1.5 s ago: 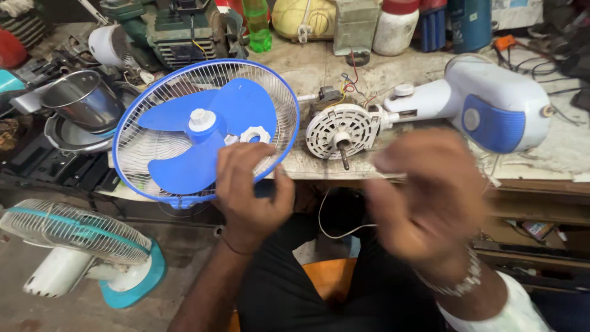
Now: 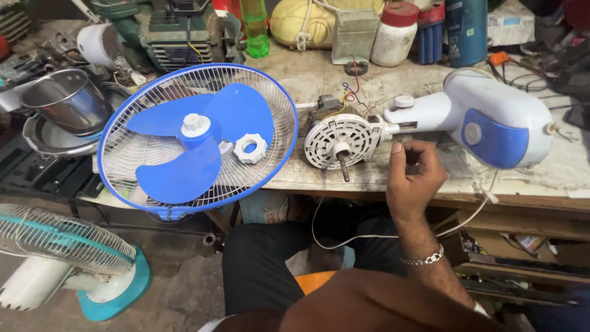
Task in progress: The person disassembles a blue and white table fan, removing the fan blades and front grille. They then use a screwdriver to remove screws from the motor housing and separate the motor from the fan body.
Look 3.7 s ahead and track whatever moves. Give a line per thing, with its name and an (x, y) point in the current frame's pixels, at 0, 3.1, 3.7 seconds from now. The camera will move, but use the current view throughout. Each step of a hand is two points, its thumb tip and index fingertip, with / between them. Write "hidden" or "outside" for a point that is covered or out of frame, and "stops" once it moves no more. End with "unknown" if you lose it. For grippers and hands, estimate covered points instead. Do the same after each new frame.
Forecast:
left hand: outside outside/(255, 269) (345, 250)/(290, 178)
right hand: (399, 144)/(404, 150) (428, 324)/(430, 317) (423, 314)/(426, 305)

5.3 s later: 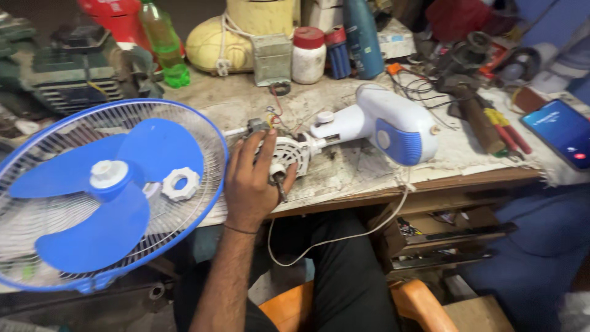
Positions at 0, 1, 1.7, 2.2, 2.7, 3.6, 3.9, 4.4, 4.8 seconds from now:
white and blue fan body with motor: (361, 122) (359, 123) (359, 123) (359, 121) (359, 121) (355, 102) (349, 106) stops
round white slotted motor cover: (284, 159) (280, 160) (279, 159) (280, 159) (288, 157) (277, 137) (277, 135) (279, 140) (277, 140)
left hand: (292, 164)/(273, 131) (289, 164)/(269, 132) (288, 164)/(268, 132) (288, 164)/(269, 131) (296, 164)/(277, 130) (282, 131)/(251, 103) (300, 134)/(252, 96) (299, 177)/(250, 94) (298, 164)/(246, 108)

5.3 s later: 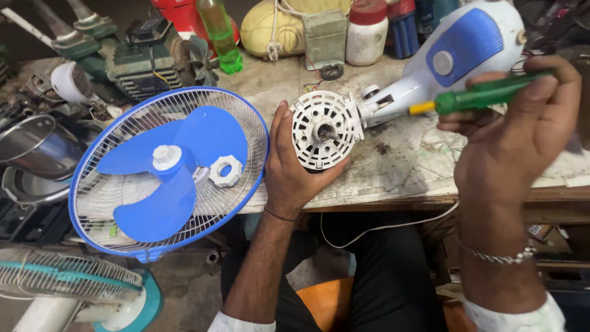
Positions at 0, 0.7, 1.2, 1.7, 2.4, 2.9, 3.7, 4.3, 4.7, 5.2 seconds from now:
white and blue fan body with motor: (413, 90) (415, 101) (425, 108) (425, 108) (425, 108) (425, 108) (425, 108) (425, 108) (421, 108) (411, 94)
round white slotted motor cover: (324, 130) (328, 156) (337, 161) (337, 161) (337, 161) (337, 161) (337, 161) (337, 161) (333, 167) (332, 155)
green-handled screwdriver: (456, 101) (445, 121) (387, 184) (344, 228) (394, 215) (368, 227) (379, 207) (368, 204) (412, 175) (401, 182)
left hand: (347, 158)/(288, 112) (345, 185)/(299, 139) (341, 187)/(328, 162) (278, 165)/(298, 166) (341, 230)/(371, 207) (347, 243)/(344, 226) (330, 210)/(329, 211) (333, 196)/(333, 190) (350, 151)/(340, 122) (346, 132)/(337, 116)
right hand: (538, 98)/(517, 83) (465, 117)/(515, 107) (408, 202)/(434, 194) (347, 249)/(362, 239) (390, 231)/(397, 208) (373, 239)/(374, 218) (377, 222)/(386, 203) (365, 213)/(377, 198) (415, 188)/(460, 189) (401, 194)/(450, 208)

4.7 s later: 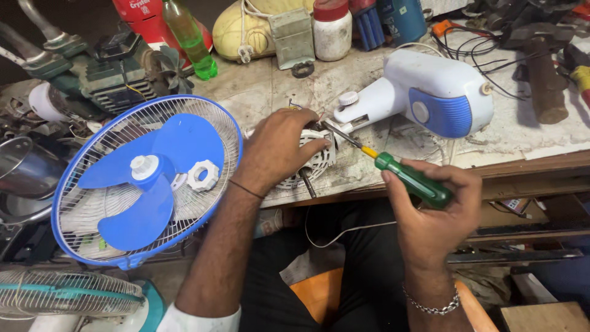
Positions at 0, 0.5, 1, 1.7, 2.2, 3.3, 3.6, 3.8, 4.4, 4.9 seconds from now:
white and blue fan body with motor: (389, 97) (380, 84) (370, 68) (370, 66) (369, 55) (378, 80) stops
round white slotted motor cover: (307, 161) (306, 150) (301, 129) (300, 123) (298, 125) (309, 150) stops
green-handled screwdriver: (385, 162) (374, 170) (361, 115) (350, 106) (338, 98) (366, 170) (364, 180) (363, 178) (360, 178) (367, 178)
left hand: (326, 145)/(315, 118) (322, 127)/(312, 112) (319, 99)/(306, 86) (318, 96)/(305, 84) (317, 98)/(307, 84) (328, 127)/(318, 107) (327, 133)/(321, 113) stops
right hand: (389, 175)/(431, 172) (376, 182)/(420, 190) (364, 120)/(408, 96) (346, 106)/(388, 77) (328, 101)/(352, 64) (374, 196)/(386, 177) (371, 202)/(378, 181) (372, 209)/(374, 183) (367, 204)/(369, 182) (373, 199)/(376, 180)

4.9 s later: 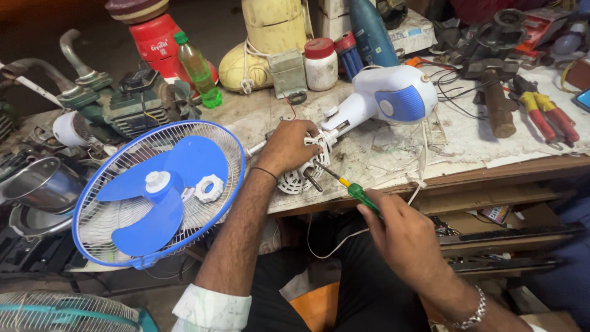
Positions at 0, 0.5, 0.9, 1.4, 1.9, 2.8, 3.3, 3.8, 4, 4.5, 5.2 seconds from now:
green-handled screwdriver: (356, 191) (354, 189) (353, 187) (353, 190) (355, 191) (356, 190) (355, 188) (348, 179) (349, 181) (349, 185) (372, 154)
left hand: (318, 151)/(314, 136) (318, 150)/(315, 137) (319, 148)/(317, 136) (323, 147)/(317, 139) (326, 146)/(316, 141) (328, 148)/(320, 142) (327, 144)/(316, 143) (322, 139)/(310, 141) (322, 139)/(311, 141) (325, 143)/(314, 145) (326, 144)/(314, 146)
right hand: (363, 210)/(364, 192) (364, 213)/(363, 191) (364, 210)/(363, 192) (364, 215)/(363, 191) (365, 215)/(364, 198) (367, 215)/(367, 197) (367, 211)/(369, 190) (359, 203)/(358, 185) (357, 203)/(361, 180) (355, 203)/(367, 194) (370, 167)/(380, 159)

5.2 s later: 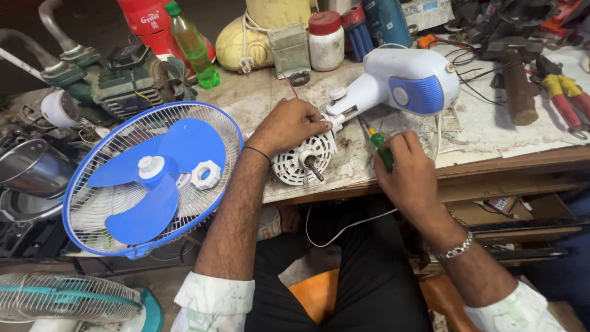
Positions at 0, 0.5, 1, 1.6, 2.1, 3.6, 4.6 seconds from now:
white and blue fan body with motor: (371, 91) (371, 91) (371, 89) (370, 89) (384, 73) (389, 94) (380, 99)
round white slotted motor cover: (304, 155) (301, 159) (306, 157) (315, 177) (340, 112) (257, 95) (257, 95)
left hand: (329, 129)/(317, 131) (322, 128)/(315, 123) (292, 86)/(318, 109) (291, 84)/(319, 111) (283, 117)/(299, 112) (300, 134)/(295, 127) (295, 118)/(288, 102)
right hand: (374, 154)/(386, 145) (293, 193)/(328, 121) (293, 188)/(325, 123) (308, 216)/(326, 142) (330, 151)/(361, 73) (332, 115)/(324, 98) (318, 116)/(318, 113)

